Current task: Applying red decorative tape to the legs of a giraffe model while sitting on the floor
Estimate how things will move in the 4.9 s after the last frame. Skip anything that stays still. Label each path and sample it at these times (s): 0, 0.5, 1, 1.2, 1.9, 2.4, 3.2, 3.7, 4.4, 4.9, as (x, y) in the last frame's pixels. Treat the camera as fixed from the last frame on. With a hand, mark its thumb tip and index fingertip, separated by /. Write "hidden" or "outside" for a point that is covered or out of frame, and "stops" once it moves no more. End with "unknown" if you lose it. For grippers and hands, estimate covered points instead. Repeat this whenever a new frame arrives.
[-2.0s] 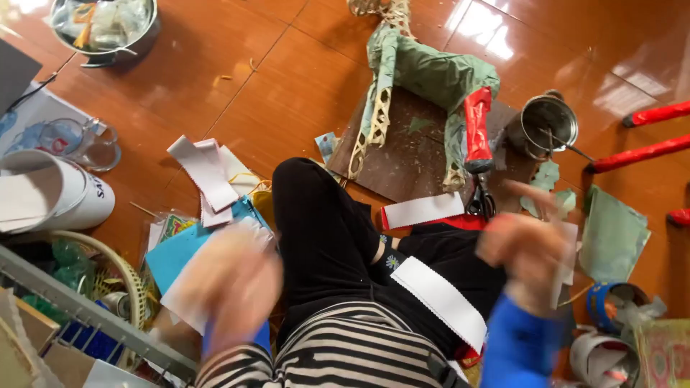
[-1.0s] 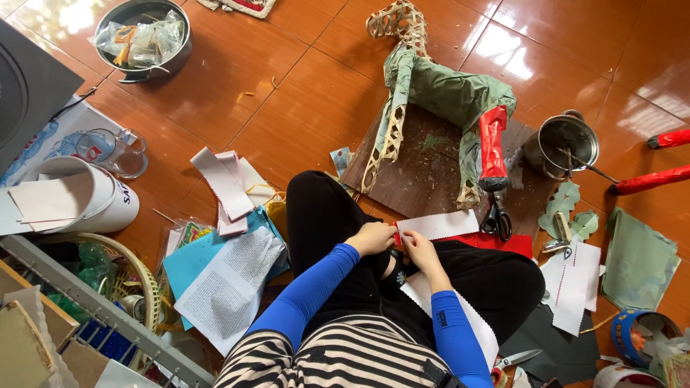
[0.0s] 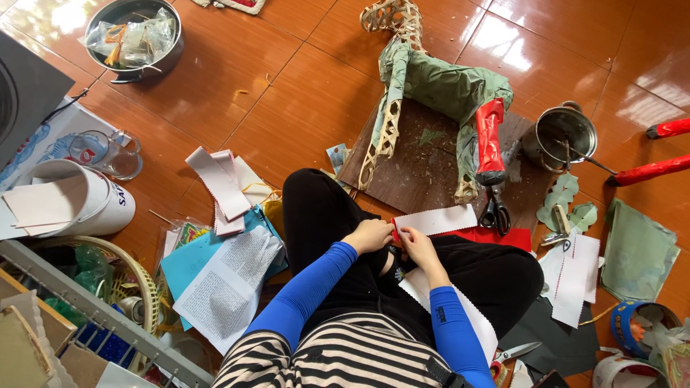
woven giraffe model with green paper: (444, 87) (444, 87) (444, 87) (450, 114) (491, 129) (451, 121) (456, 114) (463, 122) stops
red tape strip with white back: (434, 221) (436, 221) (452, 223) (470, 240) (508, 246) stops
dark gray paper sheet: hidden hidden hidden hidden hidden (503, 356) (539, 333) (451, 250) (456, 246) (453, 242)
right hand: (399, 234)/(399, 230) (399, 235)/(400, 231) (416, 251)/(416, 239) (458, 265)/(459, 254) (524, 329)/(525, 328) (487, 358)/(504, 362) (524, 336)/(518, 347) (429, 260)/(425, 262) (420, 262)/(420, 260) (423, 260)/(425, 259)

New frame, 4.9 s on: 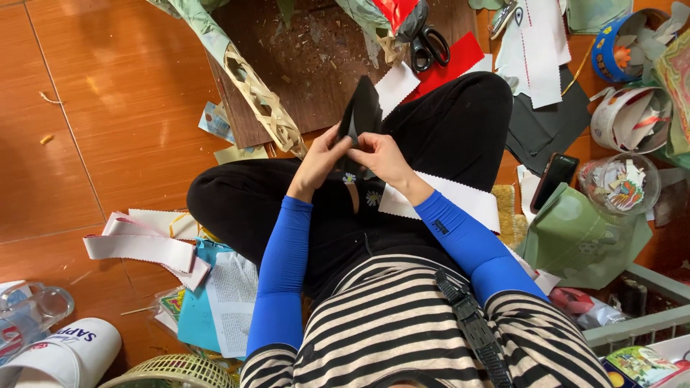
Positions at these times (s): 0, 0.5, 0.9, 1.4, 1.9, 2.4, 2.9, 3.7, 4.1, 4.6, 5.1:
dark gray paper sheet: (364, 110) (384, 115) (362, 119) (358, 121) (348, 132) (344, 147) (345, 139) (349, 123) (343, 134) (329, 131) (294, 139)
dark gray paper sheet: (356, 114) (203, 126) (184, 155) (189, 160) stops
left hand: (348, 140)/(353, 125) (192, 150)/(186, 139) (185, 184)/(158, 181) (324, 129)/(327, 123) (320, 129)/(328, 115) (310, 130)/(314, 108) (316, 144)/(314, 121) (296, 132)/(287, 121) (309, 138)/(297, 126) (293, 144)/(300, 133) (266, 153)/(292, 136)
right hand: (349, 152)/(351, 150) (381, 135)/(385, 126) (362, 137)/(364, 122) (366, 135)/(363, 124) (363, 144)/(359, 133) (363, 148)/(357, 138) (368, 134)/(365, 123) (382, 123)/(386, 103) (373, 122)/(377, 102) (366, 125)/(368, 100) (317, 155)/(312, 149)

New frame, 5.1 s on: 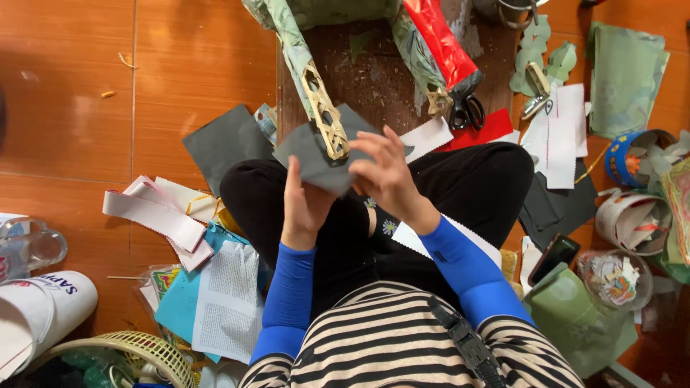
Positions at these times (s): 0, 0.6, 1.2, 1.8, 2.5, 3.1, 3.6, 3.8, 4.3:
woven giraffe model with green paper: (340, 11) (328, 4) (297, 67) (289, 69) (286, 71) (285, 70) (288, 65) (285, 64) (279, 65)
dark gray paper sheet: (323, 153) (326, 151) (339, 160) (344, 164) (345, 160) (337, 158) (333, 161) (329, 159) (301, 153)
left hand: (295, 159)/(322, 150) (331, 142)/(312, 132) (332, 126)/(302, 119) (342, 131)/(318, 116) (342, 133)/(319, 115) (336, 129)/(318, 114) (333, 139)/(317, 117) (334, 143)/(325, 122) (313, 135)/(297, 112)
right hand: (346, 172)/(344, 166) (339, 136)/(342, 136) (337, 145)/(339, 142) (362, 189)/(359, 163) (348, 162)/(356, 152) (342, 152)/(346, 131) (326, 136)/(324, 138) (328, 135)/(320, 122) (399, 179)/(401, 169)

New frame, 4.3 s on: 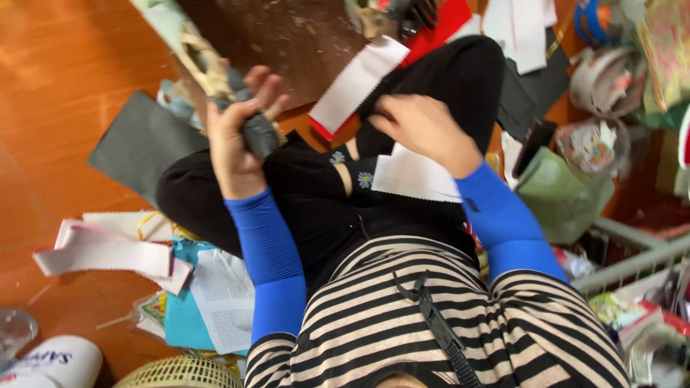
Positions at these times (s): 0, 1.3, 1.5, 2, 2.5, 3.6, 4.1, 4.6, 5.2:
woven giraffe model with green paper: (172, 27) outside outside outside outside outside outside outside outside
red tape strip with white back: (358, 84) outside outside outside (389, 49) (356, 46) (361, 36) (350, 30) (221, 92)
dark gray paper sheet: (254, 127) (246, 108) (250, 110) (270, 124) (294, 130) hidden hidden hidden (302, 133)
left hand: (260, 101)/(232, 78) (247, 90)/(241, 56) (255, 86)/(232, 40) (270, 96)/(264, 74) (229, 75)/(258, 68) (255, 107)/(258, 112) (271, 97)/(252, 86) (302, 103)/(263, 91) (245, 95)/(173, 93)
right hand: (375, 123)/(374, 110) outside outside outside (289, 108)/(262, 86) (314, 98)/(320, 88) (307, 85)/(308, 80) (273, 80)/(279, 79) (260, 84)/(257, 73)

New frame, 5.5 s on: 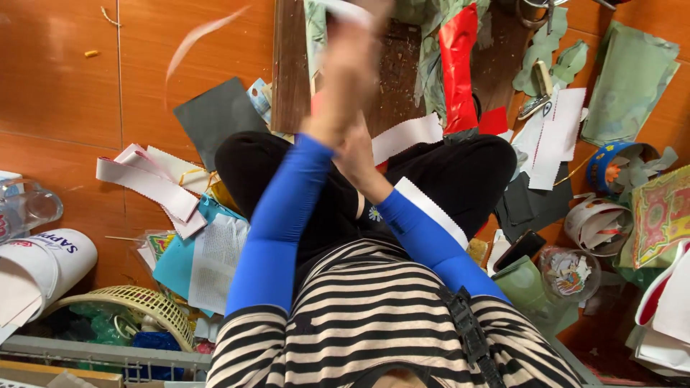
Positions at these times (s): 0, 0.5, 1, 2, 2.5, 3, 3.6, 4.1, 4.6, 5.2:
woven giraffe model with green paper: (394, 11) (355, 7) (361, 8) outside outside outside outside outside outside outside
red tape strip with white back: (334, 13) (353, 96) (361, 94) (376, 67) (329, 98) (309, 105) (346, 59) (331, 69) (310, 88) (315, 73)
dark gray paper sheet: hidden hidden hidden hidden (317, 165) (320, 172) (317, 181) (313, 177) (319, 189) (309, 183)
left hand: (357, 45)/(358, 19) (335, 119)/(296, 97) (326, 128)/(291, 93) (351, 93)/(355, 49) (329, 100)/(302, 80) (320, 116)/(290, 77) (353, 74)/(318, 10) (328, 90)/(302, 64) (297, 41)/(246, 1) (320, 53)/(290, 37)
right hand: (312, 132)/(341, 96) (331, 115)/(343, 130) (302, 109)/(314, 91) (319, 98)/(330, 87) (341, 94)/(334, 102) (301, 62)/(300, 61) (317, 83)/(334, 80) (336, 66)/(329, 73) (316, 46)/(306, 49) (330, 54)/(332, 70)

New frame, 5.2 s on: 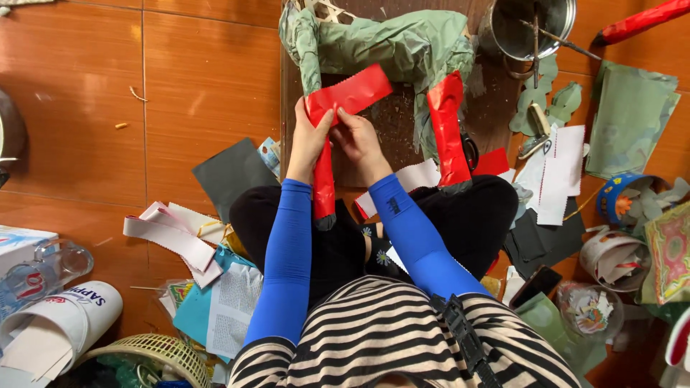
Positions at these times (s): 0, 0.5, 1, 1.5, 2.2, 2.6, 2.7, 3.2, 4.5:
woven giraffe model with green paper: (372, 48) (376, 50) (382, 39) (374, 46) (379, 58) (384, 61) (386, 58) (388, 54) (379, 44)
red tape strip with white back: (326, 124) (327, 154) (321, 171) (314, 179) (319, 159) (329, 156) (330, 157) (331, 156) (321, 142)
thin glue stick: (536, 50) (536, 50) (536, 50) (553, 44) (486, 55) (331, 117) (325, 128) hidden (566, 41)
left hand: (329, 108)/(303, 96) (348, 129)/(305, 90) (304, 101)/(279, 65) (310, 105)/(287, 74) (294, 98)/(286, 73) (286, 92)/(295, 76) (276, 89)/(296, 74) (264, 89)/(300, 71) (322, 113)/(297, 90)
right hand: (338, 108)/(341, 120) (300, 88)/(307, 102) (357, 58)/(365, 40) (523, 50)/(526, 53) (487, 98)/(480, 86) (364, 146)/(355, 130) (358, 151)/(349, 137) (417, 134)/(405, 132) (322, 78)/(318, 94)

